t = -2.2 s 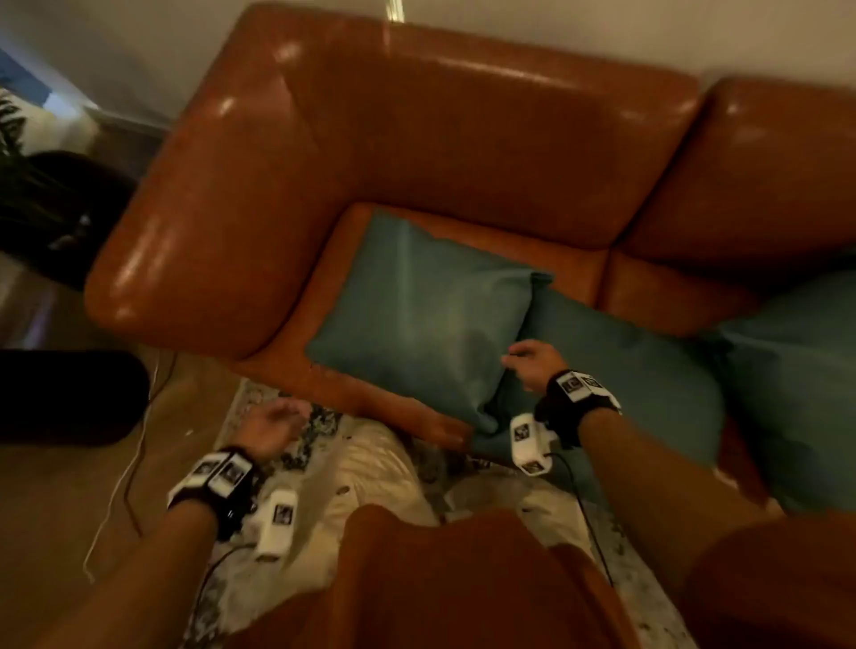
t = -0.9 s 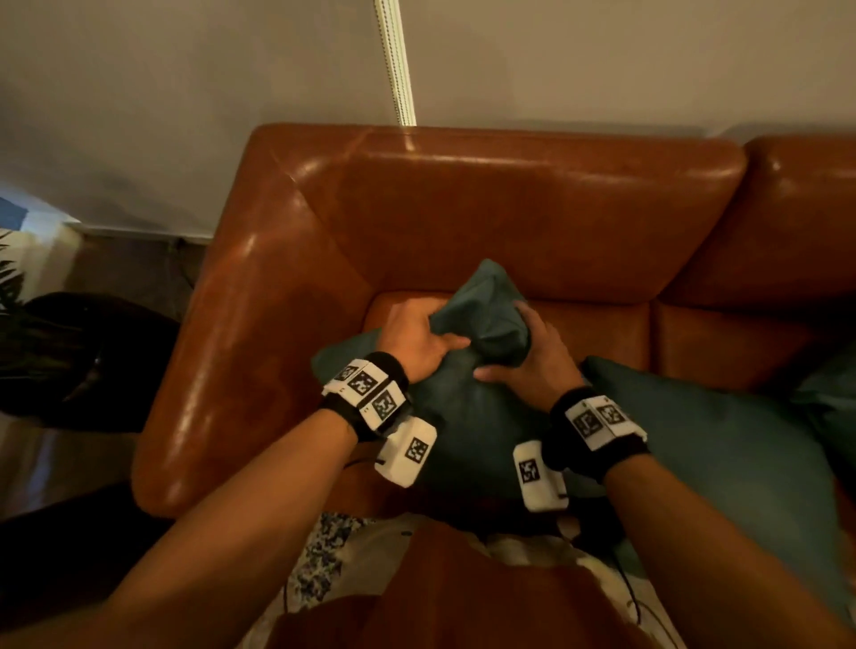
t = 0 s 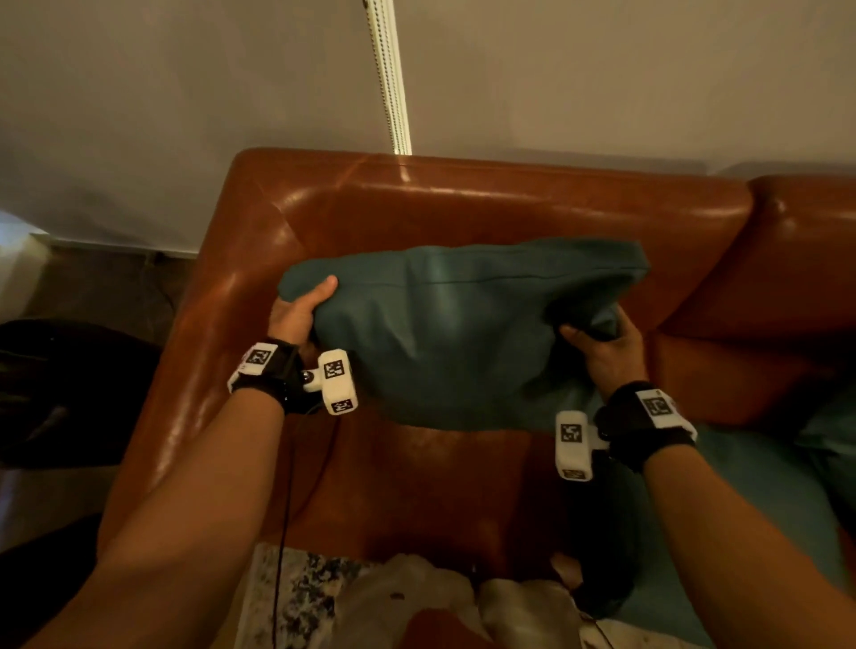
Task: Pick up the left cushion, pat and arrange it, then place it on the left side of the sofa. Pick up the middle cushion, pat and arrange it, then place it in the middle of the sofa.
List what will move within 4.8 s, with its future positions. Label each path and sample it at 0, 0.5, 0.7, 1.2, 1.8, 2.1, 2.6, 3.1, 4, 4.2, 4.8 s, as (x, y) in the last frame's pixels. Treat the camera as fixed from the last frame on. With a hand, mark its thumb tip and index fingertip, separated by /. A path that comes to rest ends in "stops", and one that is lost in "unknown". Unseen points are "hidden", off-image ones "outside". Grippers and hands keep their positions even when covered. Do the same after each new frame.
teal square cushion: (461, 332) (451, 323) (452, 319) (453, 319) (453, 303) (451, 308) (449, 320) stops
teal square cushion: (742, 515) (742, 515) (742, 515) (742, 515) (742, 515) (742, 515) (703, 519) (653, 456) (747, 388) (721, 350) (812, 326)
left hand: (336, 280)/(331, 275) (394, 368)/(350, 324) (393, 351)/(352, 309) (385, 362)/(360, 325) (396, 334)/(367, 305) (398, 341)/(367, 313) (492, 408)/(446, 378) (632, 523)/(586, 445) (830, 365)/(832, 303) (718, 357)/(687, 311) (745, 397)/(626, 344)
right hand: (562, 326)/(578, 296) (518, 382)/(567, 342) (502, 363)/(552, 323) (503, 379)/(534, 336) (499, 336)/(542, 302) (510, 350)/(553, 312) (634, 463)/(642, 427) (745, 399)/(762, 406) (765, 397)/(772, 332) outside outside

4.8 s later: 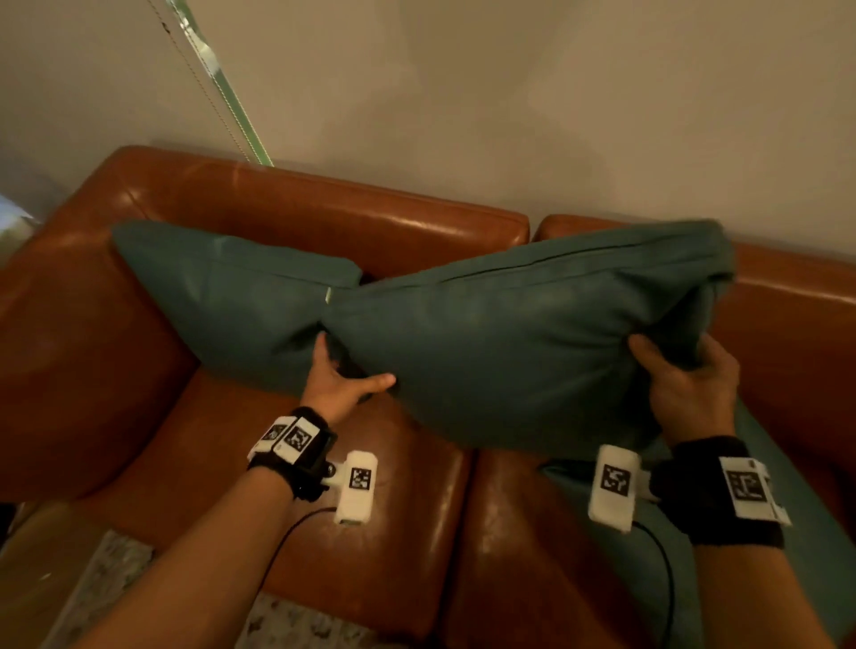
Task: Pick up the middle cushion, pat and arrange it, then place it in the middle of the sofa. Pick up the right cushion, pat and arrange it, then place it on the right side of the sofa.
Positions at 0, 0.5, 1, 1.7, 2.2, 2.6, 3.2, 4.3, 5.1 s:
teal square cushion: (528, 341) (517, 355) (490, 344) (523, 348) (497, 357) (504, 358) (506, 344) (483, 346) (483, 346)
teal square cushion: (782, 535) (782, 535) (782, 535) (782, 535) (782, 535) (782, 535) (782, 535) (708, 483) (690, 421)
left hand: (400, 381)/(337, 328) (419, 345)/(423, 325) (419, 323)/(372, 248) (434, 349)/(436, 336) (400, 379)/(391, 346) (448, 384)/(413, 342) (445, 364)/(416, 343) (566, 518)/(546, 447) (632, 490)/(629, 442)
right hand: (629, 329)/(642, 328) (613, 330)/(692, 302) (582, 319)/(599, 333) (608, 381)/(643, 382) (580, 382)/(619, 365) (568, 415)/(613, 395) (560, 375)/(615, 367) (715, 433)/(706, 431) outside

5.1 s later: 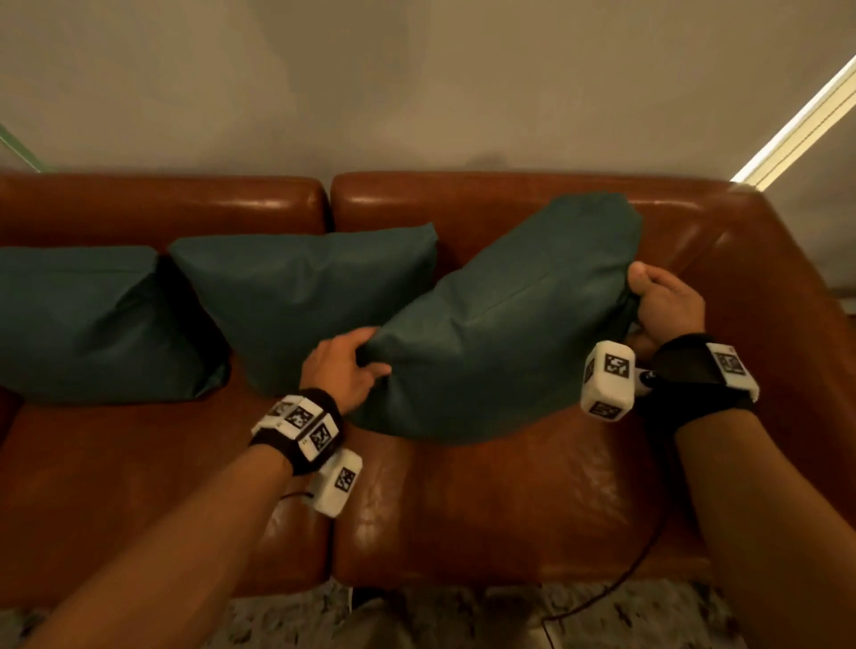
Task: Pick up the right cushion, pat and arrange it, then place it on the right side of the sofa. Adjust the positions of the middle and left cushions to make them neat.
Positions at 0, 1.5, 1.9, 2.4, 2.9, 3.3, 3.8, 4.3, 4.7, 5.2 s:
teal square cushion: (502, 328) (466, 334) (553, 303) (570, 314) (567, 315) (549, 314) (555, 314) (562, 313) (559, 311) (570, 323)
left hand: (389, 361)/(385, 327) (453, 381)/(406, 360) (521, 351)/(476, 315) (538, 348)/(492, 310) (547, 349)/(494, 321) (527, 349)/(477, 323) (546, 359)/(505, 331) (540, 353)/(489, 321) (541, 343)/(483, 312) (432, 401)/(405, 389)
right hand: (629, 269)/(621, 268) (538, 348)/(562, 307) (614, 336)/(647, 300) (635, 352)/(657, 320) (631, 347)/(655, 318) (620, 347)/(630, 326) (633, 347)/(651, 316) (631, 338)/(655, 321) (627, 339)/(658, 321) (509, 398)/(513, 407)

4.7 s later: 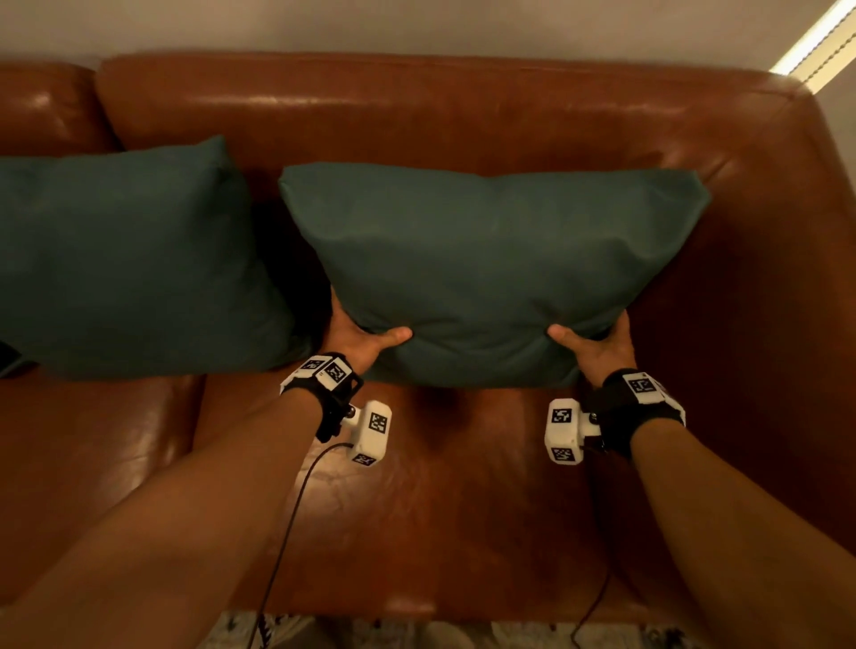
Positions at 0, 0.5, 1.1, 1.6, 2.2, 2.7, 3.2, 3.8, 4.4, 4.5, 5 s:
teal square cushion: (134, 261) (134, 261) (156, 255) (150, 269) (140, 272) (150, 274) (160, 269) stops
teal square cushion: (484, 274) (498, 291) stops
left hand: (413, 331)/(350, 278) (260, 404)/(242, 380) (18, 314)/outside (8, 307)/outside outside/(2, 284) (4, 310)/outside outside outside outside outside outside
right hand: (550, 327)/(607, 299) (367, 404)/(386, 411) (190, 317)/(283, 277) (188, 330)/(243, 302) (169, 318)/(254, 290) (186, 344)/(287, 315) (51, 431)/(92, 420) outside outside outside outside

